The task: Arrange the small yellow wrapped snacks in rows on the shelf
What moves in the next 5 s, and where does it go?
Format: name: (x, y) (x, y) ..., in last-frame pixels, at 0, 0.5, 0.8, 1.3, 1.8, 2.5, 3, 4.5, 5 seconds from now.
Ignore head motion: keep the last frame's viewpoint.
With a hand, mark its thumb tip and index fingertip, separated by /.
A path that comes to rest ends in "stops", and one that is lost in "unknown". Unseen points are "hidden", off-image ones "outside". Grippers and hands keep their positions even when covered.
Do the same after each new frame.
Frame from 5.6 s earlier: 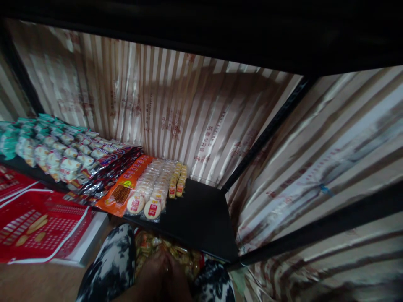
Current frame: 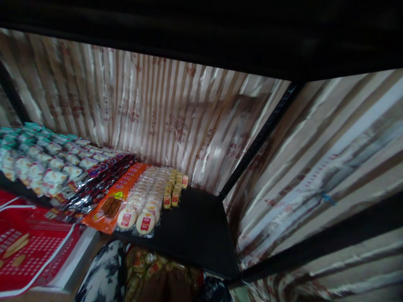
small yellow wrapped snack: hidden hidden hidden (169, 273) (171, 259) (176, 242) (179, 232) (187, 182) (186, 182)

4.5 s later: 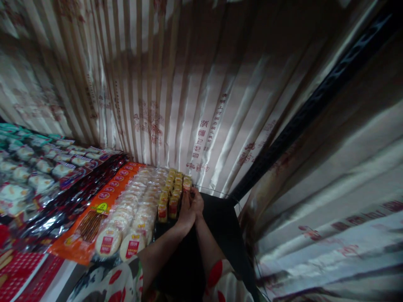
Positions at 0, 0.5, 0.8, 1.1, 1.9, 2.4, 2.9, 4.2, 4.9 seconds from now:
right hand: (188, 194)/(187, 190) (189, 197)/(187, 192) (190, 198)/(188, 191) (192, 205)/(191, 195) outside (156, 294)/(154, 281) unknown

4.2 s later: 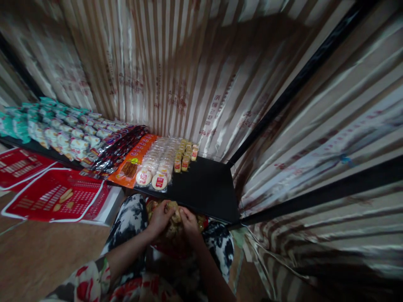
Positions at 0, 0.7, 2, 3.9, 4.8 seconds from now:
small yellow wrapped snack: (174, 210) (183, 202) (199, 173) (195, 158) (195, 158)
left hand: (175, 208)/(173, 205) (180, 202)/(182, 192) (198, 178)/(197, 170) unknown
right hand: (180, 209)/(175, 208) (192, 202)/(191, 198) (203, 174)/(202, 173) (198, 167)/(199, 162) (173, 216)/(167, 209)

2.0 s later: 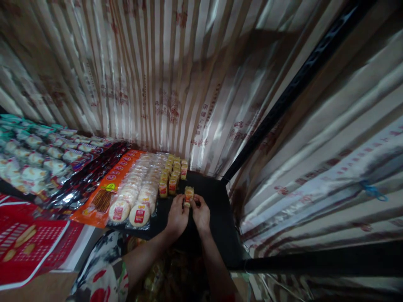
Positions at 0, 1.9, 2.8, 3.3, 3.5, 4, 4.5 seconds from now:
small yellow wrapped snack: (188, 196) (183, 174) stops
small yellow wrapped snack: hidden hidden hidden hidden hidden (151, 258) (153, 271)
right hand: (191, 199)/(191, 196) (186, 188)/(188, 182) (156, 262)/(149, 250) (154, 255)/(150, 245) (157, 256)/(153, 248) (155, 264)/(159, 252) (163, 272)/(163, 255)

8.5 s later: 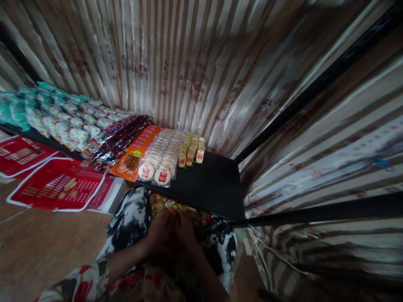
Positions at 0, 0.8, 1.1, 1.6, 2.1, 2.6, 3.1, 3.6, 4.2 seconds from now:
small yellow wrapped snack: hidden hidden hidden (169, 219) (180, 211) (191, 196) (203, 169) (200, 158) (200, 158)
left hand: (170, 221)/(175, 215) (167, 216)/(168, 218) (168, 220)/(171, 220) (165, 211)/(167, 213) (177, 199)/(177, 200) (188, 195)/(190, 189) (197, 176)/(200, 170) (198, 173)/(201, 164) (199, 169)/(201, 164)
right hand: (178, 220)/(173, 211) (176, 225)/(173, 216) (178, 225)/(174, 216) (177, 226)/(173, 213) (184, 216)/(180, 207) (194, 200)/(193, 193) (205, 173)/(205, 169) (203, 163)/(203, 159) (201, 164)/(202, 159)

